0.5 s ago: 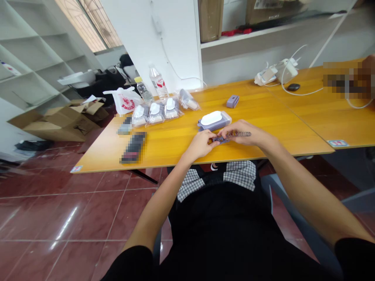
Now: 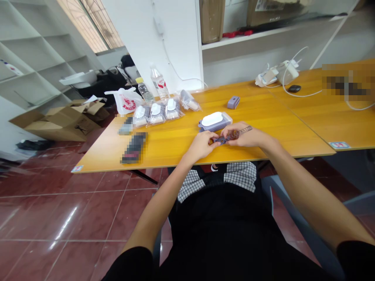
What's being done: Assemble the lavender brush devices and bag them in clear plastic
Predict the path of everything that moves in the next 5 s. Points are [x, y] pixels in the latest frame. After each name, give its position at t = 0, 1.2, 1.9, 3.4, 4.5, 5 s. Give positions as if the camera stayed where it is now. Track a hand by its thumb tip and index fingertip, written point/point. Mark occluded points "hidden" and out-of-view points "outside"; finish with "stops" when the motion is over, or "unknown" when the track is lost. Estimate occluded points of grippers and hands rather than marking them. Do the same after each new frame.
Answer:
small lavender plastic part: [220, 140] [217, 131] stops
long metal coil spring: [241, 131] [248, 130] [250, 123] [245, 131] [240, 129] [244, 125]
left hand: [219, 143]/[220, 140] [218, 133]/[218, 131] [220, 138]/[221, 134] [221, 140]/[221, 135] [224, 142]/[218, 137] [225, 141]/[219, 136]
right hand: [226, 144]/[225, 140] [218, 133]/[230, 132] [218, 131]/[233, 131] [221, 137]/[220, 133] [217, 135]/[218, 132] [218, 135]/[220, 130]

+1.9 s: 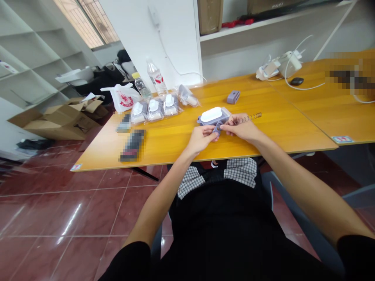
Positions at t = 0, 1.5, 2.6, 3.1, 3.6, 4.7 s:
long metal coil spring: [250, 118] [244, 127] [240, 124] [244, 120] [245, 127] [248, 128]
right hand: [217, 127]/[233, 127] [220, 133]/[219, 129] [216, 131]/[218, 128] [217, 131]/[219, 126] [221, 134]/[218, 129] [222, 134]/[225, 130]

